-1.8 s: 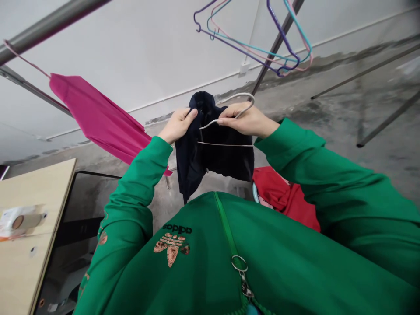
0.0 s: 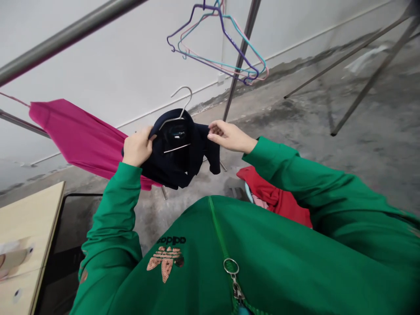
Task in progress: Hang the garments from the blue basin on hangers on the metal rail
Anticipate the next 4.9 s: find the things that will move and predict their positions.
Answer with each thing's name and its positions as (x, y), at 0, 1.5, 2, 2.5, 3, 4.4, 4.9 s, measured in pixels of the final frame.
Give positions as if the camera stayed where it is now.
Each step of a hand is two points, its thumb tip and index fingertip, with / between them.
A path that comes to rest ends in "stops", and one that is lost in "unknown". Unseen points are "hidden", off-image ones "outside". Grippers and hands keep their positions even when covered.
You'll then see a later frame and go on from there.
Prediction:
navy blue jacket: (178, 151) (188, 164) (194, 165) (203, 161) (198, 165) (186, 149) (197, 133)
white wire hanger: (176, 127) (185, 147) (196, 145) (202, 137) (188, 139) (180, 125) (183, 103)
left hand: (153, 137)/(153, 127) (156, 137)/(161, 137) (161, 154)/(152, 139) (155, 145)/(160, 142) (171, 148)/(168, 133) (163, 133)/(161, 129) (144, 136)/(143, 134)
right hand: (207, 138)/(207, 130) (190, 125)/(204, 134) (187, 114)/(206, 122) (205, 99)/(229, 109) (173, 107)/(197, 116) (218, 123)/(218, 123) (230, 97)/(229, 100)

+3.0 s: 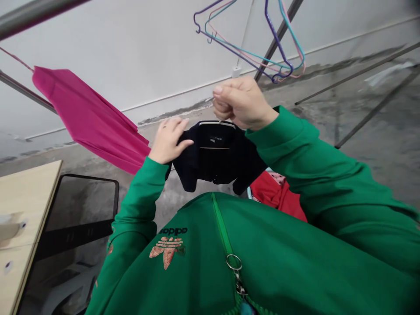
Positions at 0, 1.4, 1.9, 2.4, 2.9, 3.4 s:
navy blue jacket: (217, 159) (201, 142) (217, 126) (210, 144) (162, 134) (131, 130)
white wire hanger: (217, 129) (198, 115) (208, 90) (197, 102) (107, 66) (73, 55)
left hand: (187, 138)/(185, 122) (181, 122)/(177, 117) (158, 122)/(157, 120) (146, 116)/(146, 112) (149, 167)/(152, 165) (158, 181)/(161, 178)
right hand: (210, 89)/(230, 105) (239, 119)/(238, 118) (263, 90)/(258, 94) (240, 124)/(239, 123) (152, 93)/(154, 91) (112, 92)/(112, 96)

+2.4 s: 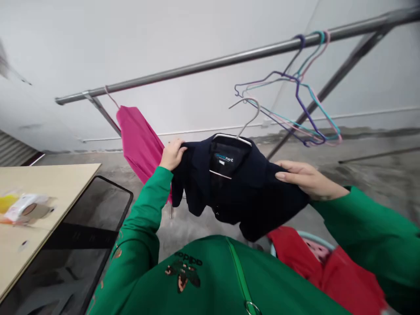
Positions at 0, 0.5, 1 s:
navy blue jacket: (236, 186) (195, 166) (168, 154)
white wire hanger: (231, 146) (172, 113) (150, 101)
left hand: (184, 147)/(185, 143) (172, 189)/(175, 187) (175, 204)/(179, 203)
right hand: (271, 176)/(270, 174) (196, 135)/(198, 133) (164, 125)/(164, 127)

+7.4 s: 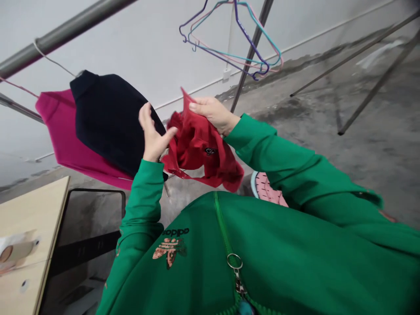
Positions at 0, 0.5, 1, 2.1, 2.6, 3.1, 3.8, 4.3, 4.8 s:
red collared jacket: (200, 149) (198, 149) (176, 139) (192, 161) (184, 167) (176, 160) (190, 158) (201, 157) (207, 142)
purple wire hanger: (226, 35) (226, 35) (226, 35) (226, 35) (216, 12) (233, 103) (194, 166) (217, 154) (236, 124)
left hand: (173, 124)/(158, 109) (182, 105)/(183, 110) (166, 100)/(171, 106) (162, 148)/(165, 154) (173, 146)/(173, 153) (158, 131)/(161, 133) unknown
right hand: (188, 105)/(184, 112) (204, 142)/(204, 119) (190, 151)/(200, 130) (222, 114)/(220, 113) (233, 23)/(229, 27) (244, 107)/(243, 107) (198, 151)/(199, 157) (219, 128)/(225, 132) (216, 109)/(219, 112)

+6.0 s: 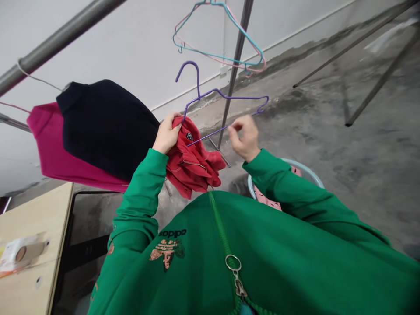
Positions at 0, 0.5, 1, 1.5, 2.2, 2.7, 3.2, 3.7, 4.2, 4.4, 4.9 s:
red collared jacket: (192, 162) (182, 157) (186, 157) (189, 149) (178, 154) (180, 146) (201, 154) (203, 151) (200, 152) (193, 154) (191, 151)
purple wire hanger: (210, 109) (222, 112) (201, 130) (188, 131) (177, 128) (174, 134) (194, 130) (201, 127) (197, 128) (188, 121) (190, 121)
left hand: (179, 124)/(182, 115) (183, 128)/(188, 115) (171, 139)/(173, 125) (161, 140)/(165, 128) (155, 137)/(159, 125) (153, 134)/(157, 126) (152, 153)/(146, 139) (152, 159)/(154, 150) (154, 151)/(157, 154) (140, 147)/(144, 150) (139, 148)/(136, 149)
right hand: (226, 130)/(226, 130) (191, 147)/(191, 144) unknown

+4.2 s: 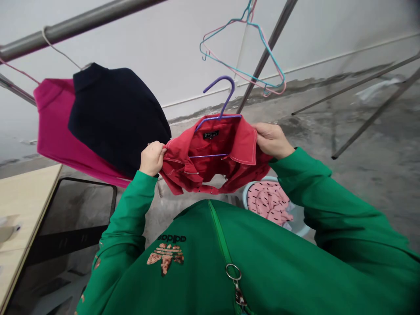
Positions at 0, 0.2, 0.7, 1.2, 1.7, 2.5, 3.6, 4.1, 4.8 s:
red collared jacket: (211, 157) (204, 157) (203, 154) (212, 158) (207, 160) (194, 153) (224, 168) (185, 158) (157, 152)
purple wire hanger: (215, 133) (208, 125) (211, 125) (217, 129) (208, 133) (177, 133) (182, 116) (145, 94) (108, 71)
left hand: (165, 148)/(166, 151) (153, 141)/(155, 145) (152, 141)/(148, 142) (151, 162)/(147, 157) (159, 152)/(159, 154) (136, 149)/(138, 152) (159, 171)/(164, 168) (170, 198)/(173, 200) (152, 186)/(157, 186)
right hand: (245, 133)/(241, 137) (248, 133)/(242, 135) (250, 132)/(242, 132) (262, 133)/(250, 132) (247, 136)/(241, 138) (258, 127)/(251, 129) (222, 136)/(215, 137) unknown

